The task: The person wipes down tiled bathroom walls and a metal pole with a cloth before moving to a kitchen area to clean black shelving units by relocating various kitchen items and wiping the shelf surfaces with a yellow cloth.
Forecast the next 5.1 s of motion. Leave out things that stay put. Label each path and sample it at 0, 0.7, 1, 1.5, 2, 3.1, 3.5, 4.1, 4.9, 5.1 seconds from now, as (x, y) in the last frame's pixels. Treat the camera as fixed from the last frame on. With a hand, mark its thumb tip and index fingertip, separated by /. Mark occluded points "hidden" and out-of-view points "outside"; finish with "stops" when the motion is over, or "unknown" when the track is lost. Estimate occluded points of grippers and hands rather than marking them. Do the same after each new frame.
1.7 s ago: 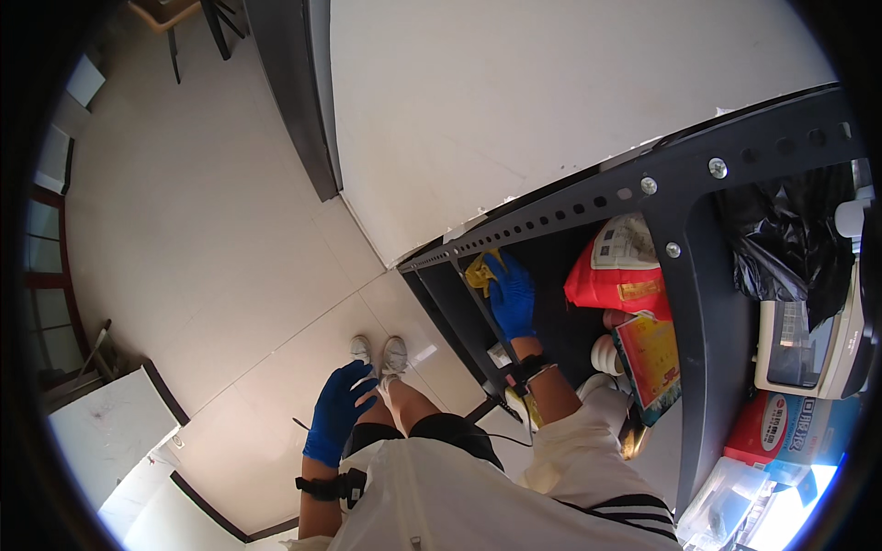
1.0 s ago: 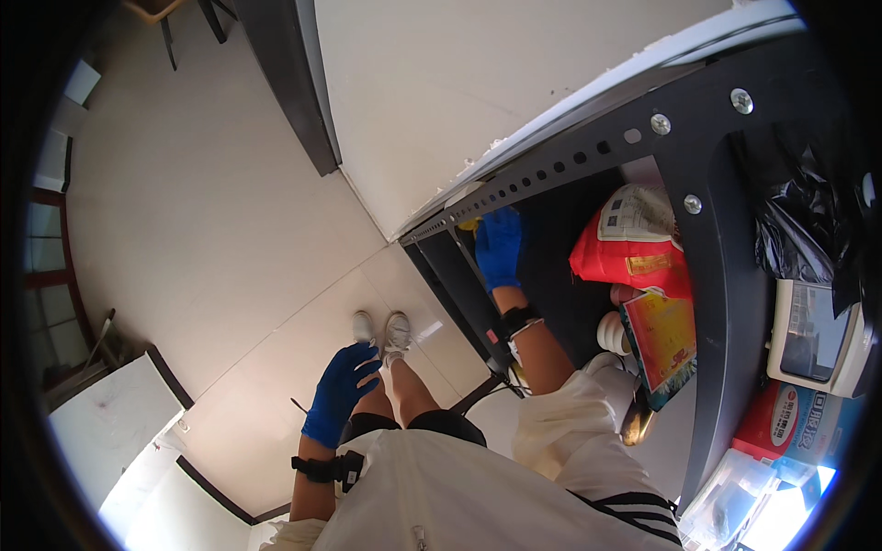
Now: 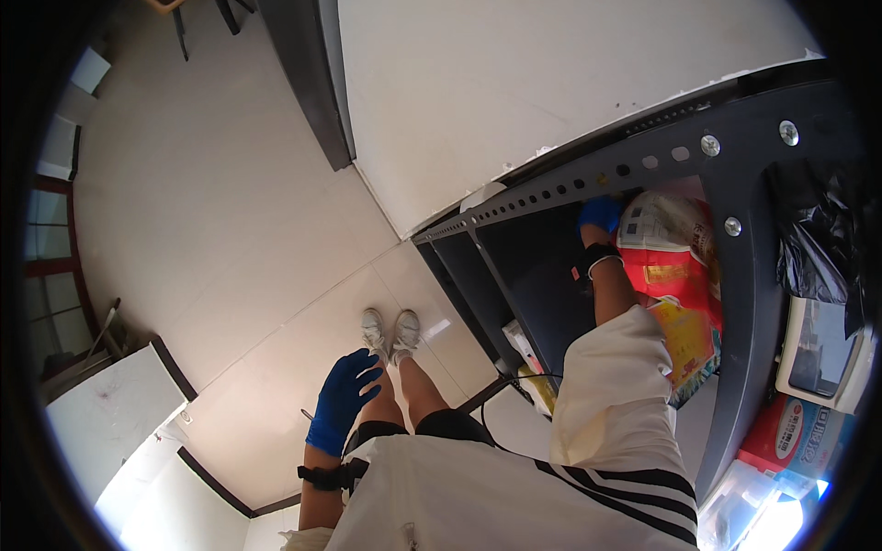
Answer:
yellow cloth: (539, 225) (513, 249) (553, 299) (556, 313) (529, 272) (571, 221) (569, 266) (563, 324) (551, 289) (547, 315)
left hand: (348, 362)/(368, 351) (359, 349)/(383, 342) (372, 343)/(394, 337) (303, 343)/(323, 326) (308, 344)/(330, 331) (304, 355)/(329, 343) (336, 365)/(359, 353) (343, 368)/(363, 360) (330, 368)/(352, 364) (327, 361)/(352, 357)
right hand: (592, 192)/(593, 187) (508, 256)/(518, 229) (554, 327)/(566, 306) (545, 319)/(567, 304) (524, 298)/(536, 278) (573, 226)/(579, 211) (571, 277)/(577, 258) (534, 324)/(551, 304) (527, 318)/(537, 294) (523, 331)/(533, 308)

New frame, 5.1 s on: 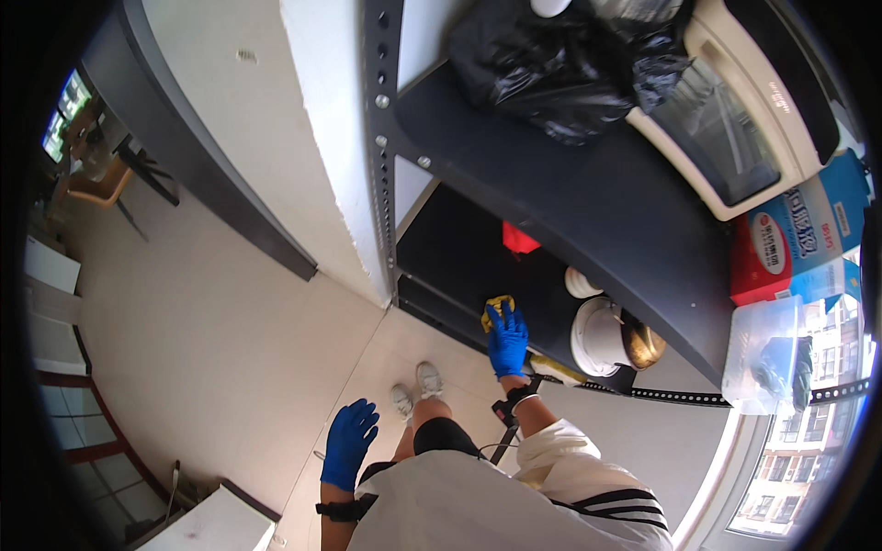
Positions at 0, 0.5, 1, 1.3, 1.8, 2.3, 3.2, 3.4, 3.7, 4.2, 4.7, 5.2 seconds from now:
yellow cloth: (498, 310) (481, 310) (539, 346) (534, 349) (440, 394) (321, 395) (324, 410) (323, 413) (322, 420) (329, 422) (337, 420) (341, 421)
brass-colored metal pot: (642, 343) (642, 343) (642, 343) (642, 343) (642, 343) (642, 343) (638, 331) (635, 326) (641, 334) (633, 332) stops
left hand: (341, 418)/(360, 410) (325, 381)/(343, 367) unknown
right hand: (487, 332)/(483, 311) (490, 336)/(480, 316) (530, 355)/(529, 336) (532, 354)/(533, 337) (456, 402)/(451, 365) (637, 375)/(629, 363) (661, 334)/(657, 336) (659, 339)/(655, 339) (657, 348)/(652, 345) (641, 360)/(637, 364) (629, 363)/(621, 365) (631, 361)/(624, 362)

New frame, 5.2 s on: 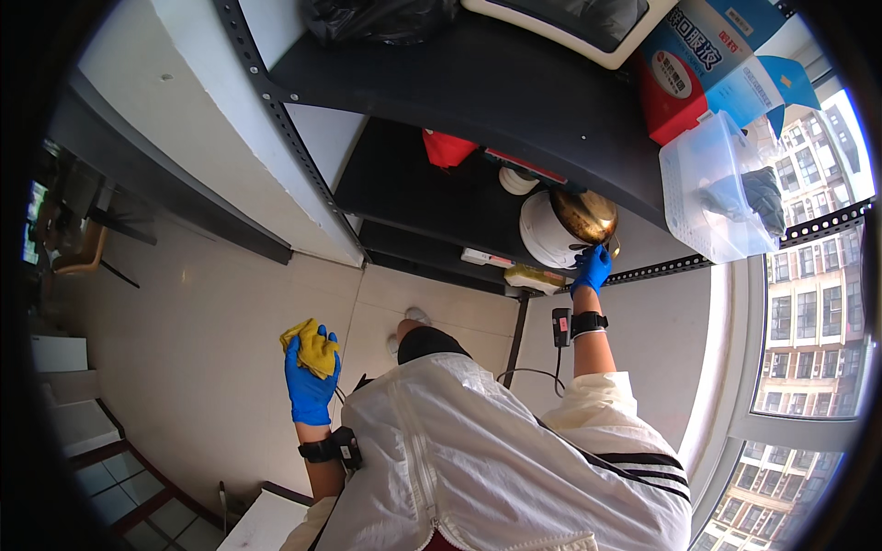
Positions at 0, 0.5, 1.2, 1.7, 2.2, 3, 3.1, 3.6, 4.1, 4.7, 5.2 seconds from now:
yellow cloth: (311, 347) (311, 348) (298, 361) (305, 349) (303, 361) (312, 355) (313, 354) (306, 375) (290, 389) (302, 385) (307, 386)
brass-colored metal pot: (586, 215) (587, 217) (591, 220) (607, 223) (580, 226) (550, 245) (534, 241) (460, 191) (418, 152) (435, 155) (421, 149)
white round cooker: (550, 230) (550, 230) (550, 231) (563, 234) (535, 240) (503, 258) (489, 256) (419, 227) (375, 193) (390, 192) (378, 184)
left hand: (295, 339)/(312, 326) (293, 340)/(310, 328) (279, 354)/(295, 341) (284, 347)/(302, 333) (284, 353)/(302, 338) (295, 347)/(311, 333) (295, 348)/(311, 335) (289, 373)/(301, 357) (278, 388)/(289, 372) (288, 383)/(300, 367) (291, 385)/(302, 369)
right hand: (597, 244)/(590, 246) (594, 253)/(583, 251) (527, 275)/(534, 281) (555, 261)/(543, 270) (538, 272)/(525, 265) (515, 292)/(511, 283) (504, 288)/(499, 280) (454, 247)/(445, 247) (414, 218)/(407, 226) (447, 212)/(444, 221) (428, 207)/(420, 215)

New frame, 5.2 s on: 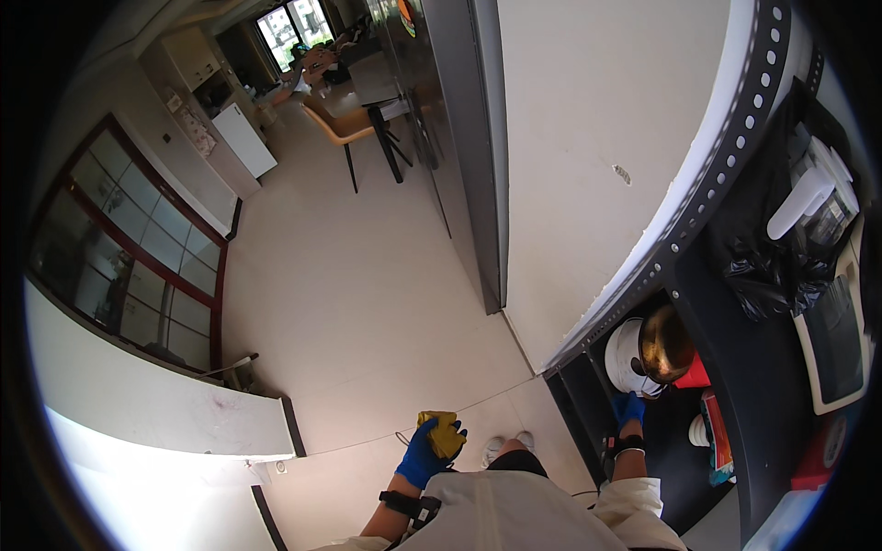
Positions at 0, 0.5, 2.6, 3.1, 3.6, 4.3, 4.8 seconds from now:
yellow cloth: (442, 433) (441, 433) (489, 419) (559, 411) (653, 441) stops
brass-colored metal pot: (667, 344) (665, 324) (717, 336) hidden hidden hidden hidden
white round cooker: (631, 357) (636, 341) (688, 361) stops
left hand: (434, 422)/(452, 418) (433, 422)/(450, 418) (484, 405)/(499, 400) (511, 406)/(535, 411) (519, 442)/(537, 445) (527, 467)/(544, 466) (535, 469)/(551, 470)
right hand: (631, 389)/(621, 389) (622, 364)/(623, 370) (633, 385)/(627, 380) (567, 412)/(577, 399) (649, 468)/(665, 452) (636, 466)/(644, 446) (681, 483)/(682, 480)

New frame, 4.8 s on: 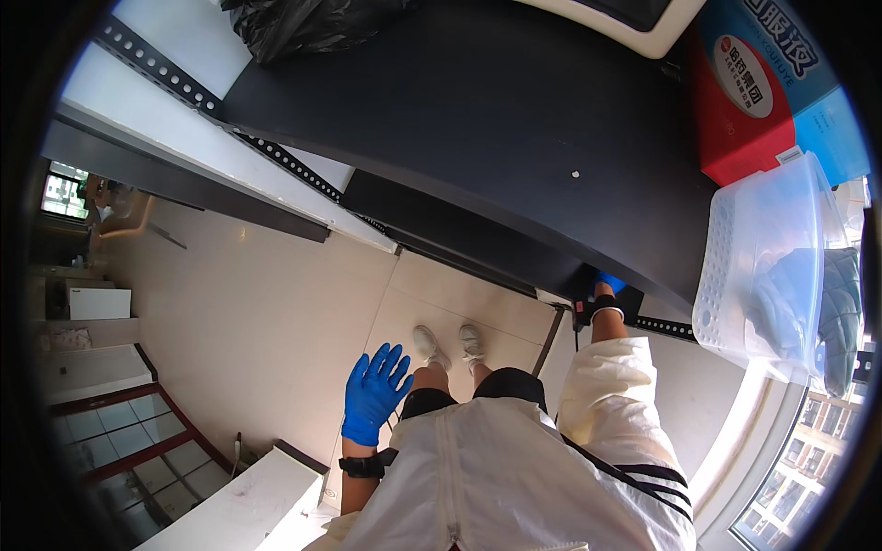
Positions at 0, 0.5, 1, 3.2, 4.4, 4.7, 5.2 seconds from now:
yellow cloth: (498, 247) (500, 247) (578, 280) (562, 247) (502, 194) (491, 203) (490, 201)
left hand: (365, 362)/(389, 350) (385, 344)/(409, 333) (384, 347)/(408, 339) (405, 389)/(406, 374) (423, 404)/(423, 396) stops
right hand: (586, 257)/(587, 253) (526, 263)/(522, 244) (594, 267)/(597, 262) (552, 253)/(559, 237) (489, 195)/(488, 174) (481, 202)/(475, 181) (481, 201)/(475, 180)

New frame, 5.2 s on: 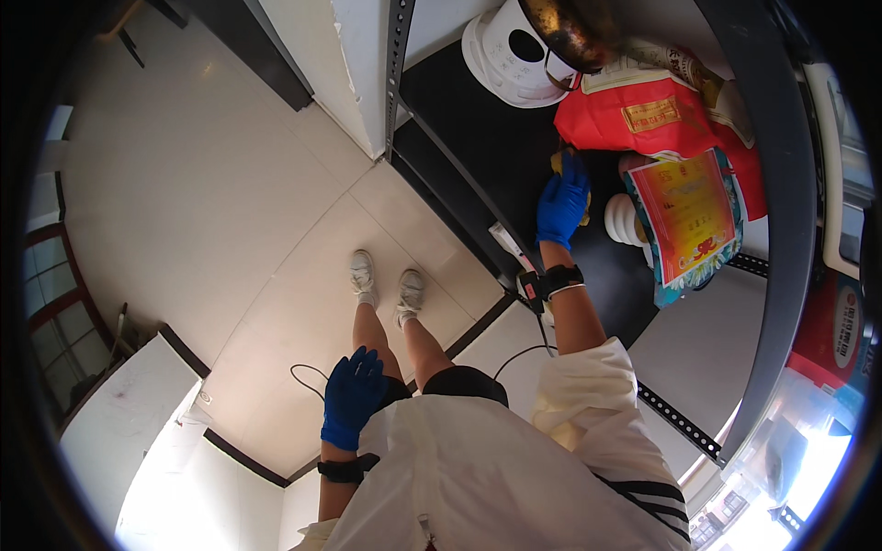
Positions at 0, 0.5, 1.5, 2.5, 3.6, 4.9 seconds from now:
yellow cloth: (569, 185) (570, 184) (551, 220) (483, 420) hidden (569, 393)
left hand: (380, 379)/(376, 366) (374, 375)/(370, 362) (387, 352)/(387, 331) outside (467, 438)/(489, 418) outside/(711, 521)
right hand: (558, 176)/(568, 153) (559, 176)/(569, 154) (529, 233)/(530, 206) (484, 421)/(495, 410) (635, 301)/(642, 302) (586, 383)/(594, 368)

